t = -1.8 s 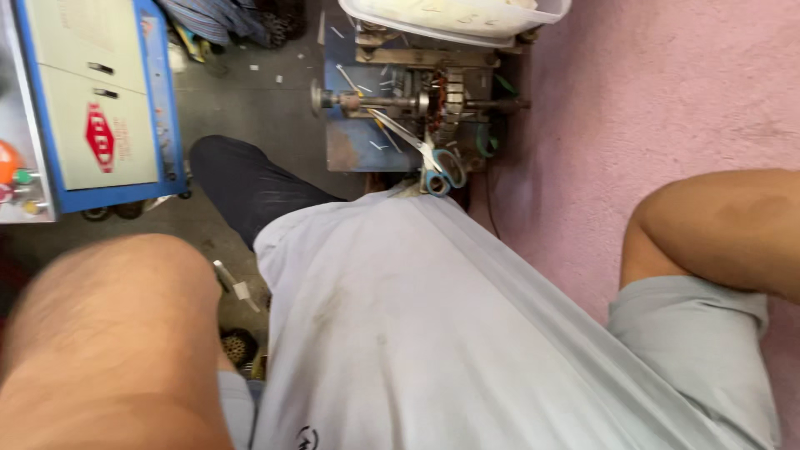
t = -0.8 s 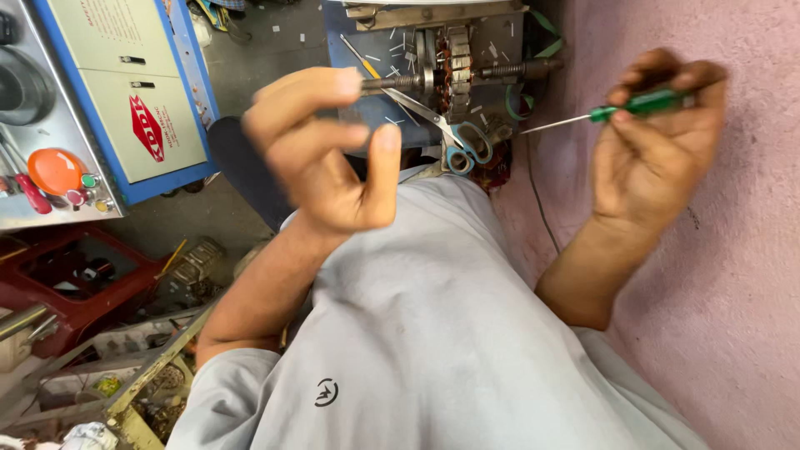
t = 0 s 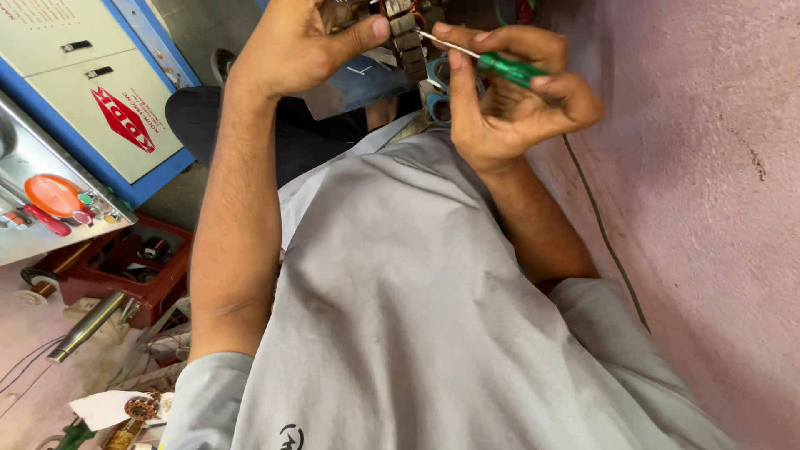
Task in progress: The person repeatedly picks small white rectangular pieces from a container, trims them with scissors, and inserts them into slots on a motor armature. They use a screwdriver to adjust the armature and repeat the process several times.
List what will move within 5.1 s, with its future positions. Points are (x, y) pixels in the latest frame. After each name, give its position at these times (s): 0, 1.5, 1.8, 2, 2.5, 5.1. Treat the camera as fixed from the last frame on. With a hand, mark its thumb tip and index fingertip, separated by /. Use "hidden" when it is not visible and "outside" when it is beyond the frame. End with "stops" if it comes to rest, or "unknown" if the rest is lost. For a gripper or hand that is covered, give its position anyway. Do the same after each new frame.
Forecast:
green-handled screwdriver: (490, 63) hidden outside (459, 66) (471, 10) outside
copper-wound motor armature: (404, 31) (408, 42) (407, 43) (402, 31) (400, 35) (367, 8)
left hand: (384, 32)/(384, 6) (406, 31)/outside (397, 32)/outside (397, 34)/outside (383, 33)/outside (388, 184)/(377, 159)

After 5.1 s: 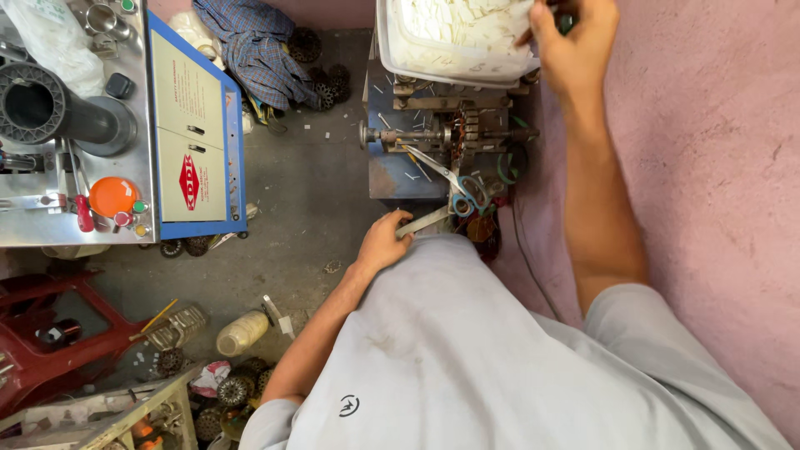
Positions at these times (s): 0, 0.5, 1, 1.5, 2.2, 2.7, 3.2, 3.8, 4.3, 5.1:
green-handled screwdriver: (564, 22) hidden hidden hidden hidden hidden (491, 218) (501, 224) (504, 196) (501, 195)
blue-handled scissors: (452, 179) (452, 179) (452, 179) (452, 169) (476, 192) (499, 156) (469, 183) (485, 183) (479, 165) (471, 163)
small white rectangular insulation piece: hidden (469, 181) (434, 154) (438, 142) (432, 116) (447, 105) (450, 111) (446, 119) (440, 95) (435, 94)
left hand: (412, 235)/(410, 215) (440, 184)/(449, 180) (439, 162)/(434, 146) (439, 150)/(438, 138) (433, 118)/(431, 108) (445, 110)/(443, 92) (453, 116)/(451, 102) (448, 123)/(456, 106) (437, 96)/(436, 84) (435, 97)/(434, 89)
right hand: (537, 5)/(537, 0) (486, 166)/(480, 155) (487, 162)/(491, 148) (459, 189)/(463, 169) (505, 224)/(491, 205) (495, 188)/(482, 179) (457, 219)/(464, 208) (465, 220)/(472, 211) (469, 203)/(472, 191) (464, 203)/(470, 188)

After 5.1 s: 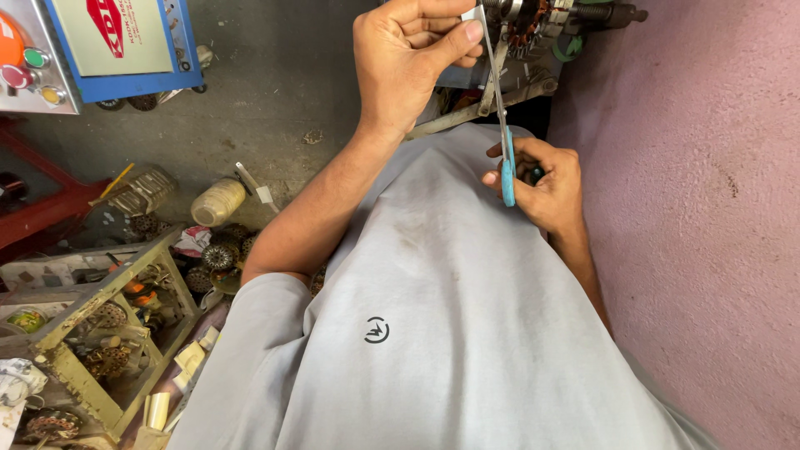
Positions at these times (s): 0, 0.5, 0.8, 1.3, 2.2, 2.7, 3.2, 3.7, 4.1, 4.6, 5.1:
green-handled screwdriver: (534, 174) (549, 162) (536, 165) (530, 162) (542, 151) (563, 131) (561, 155) (557, 165) (562, 159) (569, 151) (570, 151)
blue-handled scissors: (502, 121) (518, 116) (502, 112) (496, 106) (508, 101) (517, 77) (541, 77) stops
small white rectangular insulation piece: (472, 18) (454, 23) (468, 5) (470, 8) (475, 13) (505, 99) (526, 115) (526, 116) (524, 114) (535, 109) (538, 115)
left hand: (471, 23)/(471, 7) (458, 19)/(472, 3) (458, 0)/outside outside/(467, 4) (464, 8)/(464, 7) (499, 88)/(506, 79) (520, 110)/(522, 105) (517, 111)/(523, 101) (520, 110)/(526, 102) (529, 104)/(533, 96) (530, 121)/(536, 112)
right hand: (483, 177)/(494, 155) (502, 164)/(515, 145) (486, 175)/(495, 151) (478, 164)/(487, 144) (491, 153)/(504, 134) (512, 103)/(527, 93) (534, 117)/(546, 114) (530, 119)/(543, 118) (531, 118)/(540, 112) (542, 113)/(552, 110) (539, 114)/(550, 110)

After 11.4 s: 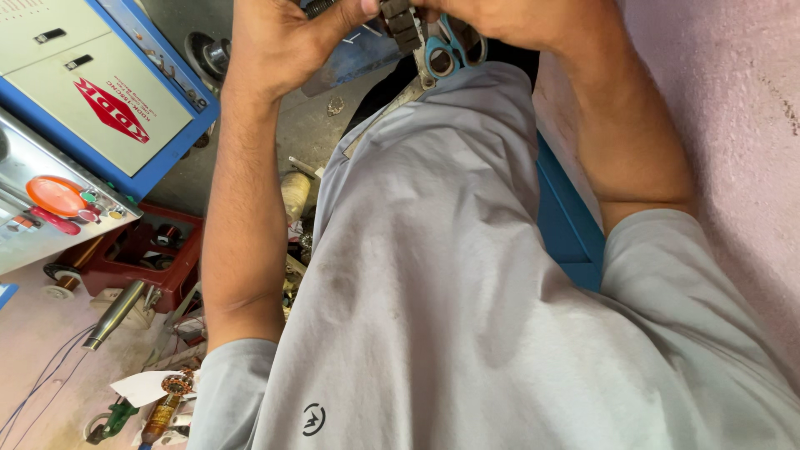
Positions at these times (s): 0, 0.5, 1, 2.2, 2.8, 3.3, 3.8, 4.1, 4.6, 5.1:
green-handled screwdriver: hidden hidden (538, 23) hidden hidden hidden hidden hidden hidden (518, 50)
small white rectangular insulation piece: hidden hidden (442, 12) (418, 113) (426, 101) (411, 102) (417, 107) (436, 85) (426, 98) (435, 19)
copper-wound motor armature: hidden (405, 19) (390, 8) outside stops

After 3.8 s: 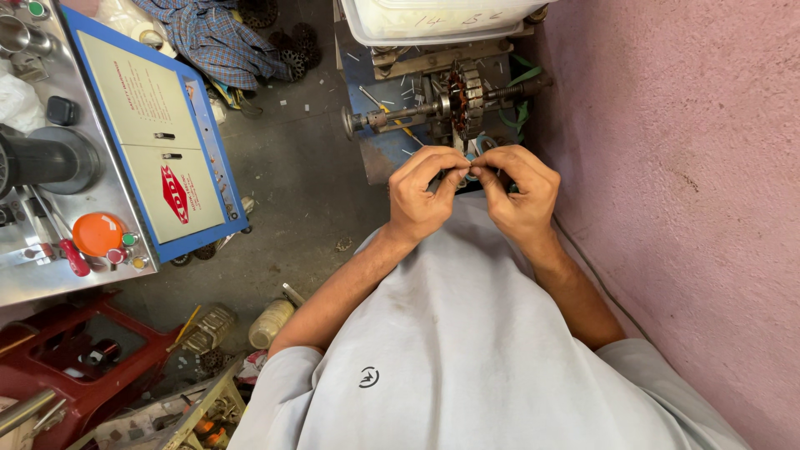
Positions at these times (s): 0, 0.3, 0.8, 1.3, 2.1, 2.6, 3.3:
small white rectangular insulation piece: (470, 167) (481, 161) (475, 165) (481, 136) (478, 104) (475, 105) hidden
left hand: (463, 164)/(463, 160) (470, 170)/(471, 159) (468, 168)/(471, 157) (463, 145)/(460, 120) (453, 119)/(469, 77) (454, 110)/(471, 79) (451, 108)/(461, 88)
right hand: (477, 163)/(478, 158) (481, 165)/(486, 150) (480, 164)/(482, 155) (485, 141)/(492, 129) (477, 111)/(487, 107) (477, 114)/(481, 102) (475, 115)/(475, 111)

